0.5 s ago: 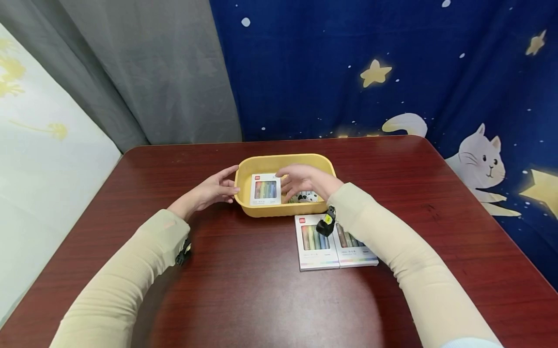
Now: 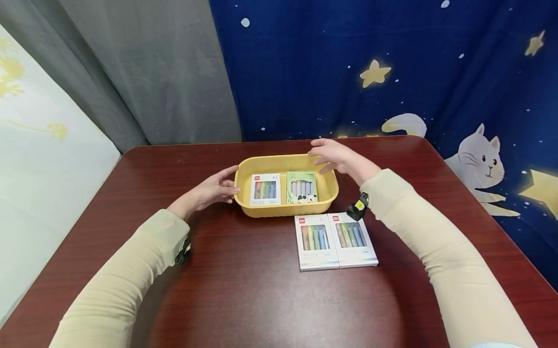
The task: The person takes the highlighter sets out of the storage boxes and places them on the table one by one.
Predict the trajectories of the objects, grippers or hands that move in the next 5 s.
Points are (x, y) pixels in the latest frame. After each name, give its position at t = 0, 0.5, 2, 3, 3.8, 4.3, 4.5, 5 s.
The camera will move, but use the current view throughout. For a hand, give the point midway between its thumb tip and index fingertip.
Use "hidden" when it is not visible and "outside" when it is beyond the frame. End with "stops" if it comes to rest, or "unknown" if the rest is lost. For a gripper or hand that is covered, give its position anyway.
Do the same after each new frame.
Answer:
white highlighter box: (266, 189) (266, 189) (266, 189) (266, 189) (271, 190) (276, 191) stops
left hand: (233, 177) (234, 177) (248, 159) (260, 175) stops
right hand: (305, 149) (326, 158) (324, 170) stops

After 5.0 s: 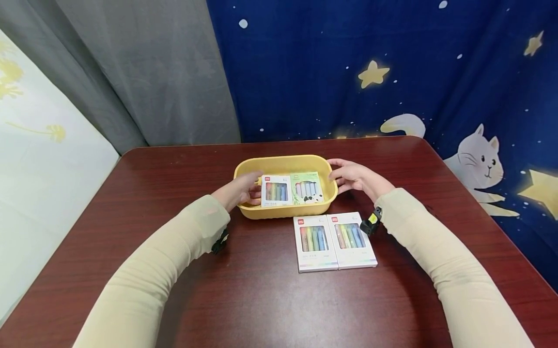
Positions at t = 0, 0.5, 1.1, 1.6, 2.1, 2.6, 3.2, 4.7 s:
white highlighter box: (276, 191) (277, 188) (274, 183) (264, 174) (258, 184) (261, 206) (262, 234) (278, 243)
left hand: (255, 176) (263, 180) (257, 172) (244, 163) (236, 172) (238, 193) (241, 221) (258, 236)

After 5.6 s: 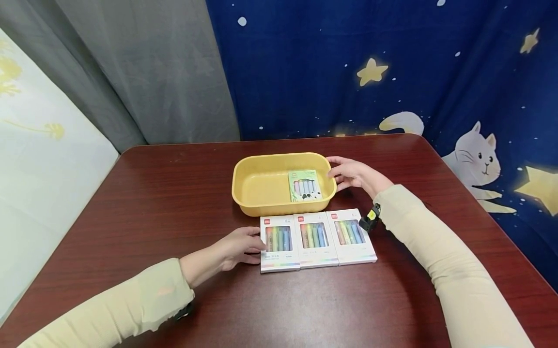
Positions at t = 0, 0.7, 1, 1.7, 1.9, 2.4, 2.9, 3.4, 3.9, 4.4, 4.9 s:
left hand: (260, 240) (261, 237) (257, 229) (253, 191) (253, 176) (262, 154) (272, 149) (282, 158) (285, 166) (286, 170) (298, 175)

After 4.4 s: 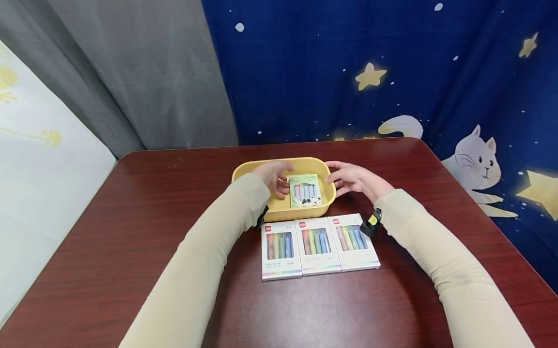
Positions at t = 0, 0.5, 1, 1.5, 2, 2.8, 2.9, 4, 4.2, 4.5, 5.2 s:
green panda highlighter box: (304, 190) (308, 187) (310, 184) (311, 183) (309, 181) (285, 188) (284, 190) (235, 220) (231, 227) (229, 239) (233, 255)
left hand: (285, 175) (297, 180) (305, 186) (304, 184) (300, 178) (270, 183) (268, 185) (219, 214) (215, 220) (214, 233) (218, 249)

